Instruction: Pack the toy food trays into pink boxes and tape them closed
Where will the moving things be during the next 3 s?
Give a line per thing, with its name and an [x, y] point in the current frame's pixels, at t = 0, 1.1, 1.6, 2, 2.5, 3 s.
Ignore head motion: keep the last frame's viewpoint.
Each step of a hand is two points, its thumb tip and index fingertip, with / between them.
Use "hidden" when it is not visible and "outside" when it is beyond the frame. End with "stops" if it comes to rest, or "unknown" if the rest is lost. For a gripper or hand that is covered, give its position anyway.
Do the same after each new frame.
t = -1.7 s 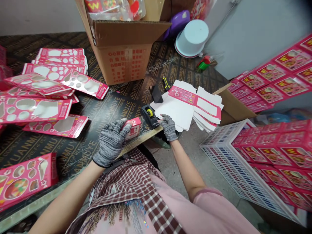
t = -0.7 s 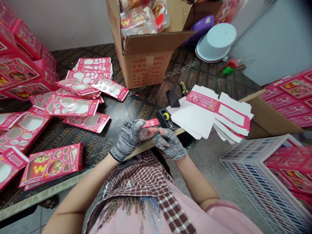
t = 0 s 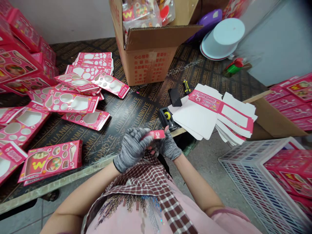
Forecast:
pink toy box: [155, 136] [44, 164] stops
pink toy box: [87, 119] [87, 119] [88, 122] [114, 124] [120, 127] [125, 126]
pink toy box: [71, 103] [71, 103] [71, 103] [93, 114] [97, 119] [97, 122]
pink toy box: hidden hidden hidden [71, 112] [73, 112] [77, 112]
clear toy food tray: hidden hidden hidden [136, 21] [153, 15] [176, 7]
left hand: [150, 142]/[152, 137] [36, 176]/[19, 187] [107, 126]/[106, 127] [122, 137]/[121, 116] [131, 135]/[128, 121] [124, 133]/[121, 113]
right hand: [161, 126]/[145, 141] [130, 141]/[128, 138] [145, 114]/[145, 111] outside unknown

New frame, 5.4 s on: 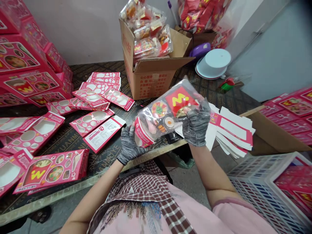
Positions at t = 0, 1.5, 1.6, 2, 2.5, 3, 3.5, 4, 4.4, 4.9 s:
pink toy box: [144, 133] [144, 140] [143, 139] [139, 134] [142, 138] [143, 139] [149, 135] [152, 135] stops
right hand: [185, 106]/[190, 94] [155, 122]/[147, 123] unknown

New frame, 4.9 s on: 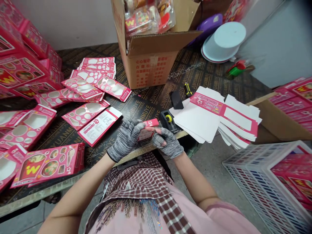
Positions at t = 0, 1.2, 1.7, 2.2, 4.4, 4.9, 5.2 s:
pink toy box: [148, 129] [149, 128] [154, 129] [154, 128] [134, 136] [27, 155] [37, 164]
left hand: [140, 132]/[145, 125] [141, 128]/[148, 121] [144, 130]/[150, 125] [144, 128]/[150, 123] [140, 147]/[132, 130] [62, 154]/[25, 159] [68, 180]/[52, 171]
right hand: [156, 129]/[146, 132] [154, 130]/[155, 120] [172, 128]/[173, 129] [176, 133]/[177, 135] unknown

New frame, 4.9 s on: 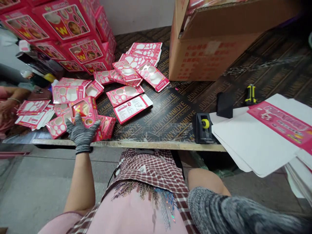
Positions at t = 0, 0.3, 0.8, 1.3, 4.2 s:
pink toy box: [83, 112] [87, 121] [85, 123] [89, 122] [89, 122]
pink toy box: [132, 108] [132, 108] [130, 109] [154, 114] [150, 123]
left hand: [101, 120]/[81, 115] [100, 141]/[93, 129] [106, 117]/[94, 111] [148, 117]/[149, 109] [157, 137]/[165, 116]

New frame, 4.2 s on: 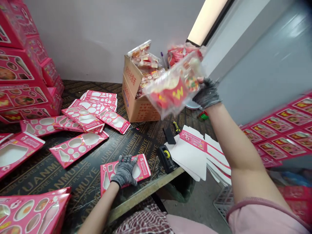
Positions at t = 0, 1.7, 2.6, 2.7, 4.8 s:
pink toy box: [125, 173] [116, 176] [125, 170] [127, 170] [147, 170]
clear toy food tray: [173, 88] [154, 171] [169, 166] [169, 170] hidden
clear toy food tray: hidden [147, 145] [152, 139] stops
left hand: [135, 187]/[136, 158] [129, 184]/[125, 172] [138, 177]/[132, 161] [138, 179]/[132, 163] unknown
right hand: [194, 81]/[191, 82] [154, 159]/[145, 166] [170, 162]/[167, 148] [169, 165]/[164, 151] [148, 158]/[148, 153]

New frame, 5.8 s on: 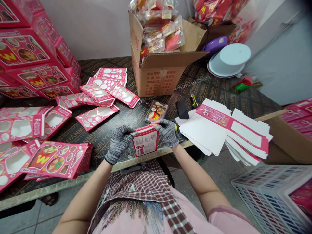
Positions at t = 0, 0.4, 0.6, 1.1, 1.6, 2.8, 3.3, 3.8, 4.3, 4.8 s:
pink toy box: [145, 140] [152, 141] [152, 133] [158, 131] [158, 131] [159, 130] [149, 138] [162, 132] [159, 128] [160, 129]
left hand: [137, 132]/[136, 132] [142, 137]/[147, 132] [143, 135]/[150, 127] [148, 134]/[155, 128] [149, 134]/[157, 128] [141, 130]/[125, 110] [145, 130]/[151, 122] [155, 133]/[162, 130] [150, 130]/[159, 124] [149, 133]/[158, 128]
right hand: [153, 124]/[153, 126] [163, 135]/[161, 129] [185, 130]/[184, 129] [183, 136]/[184, 136] [185, 140]/[184, 144] [170, 135]/[153, 138] [170, 132]/[171, 126] [179, 136]/[179, 137] [183, 140]/[184, 144] [165, 132]/[155, 133]

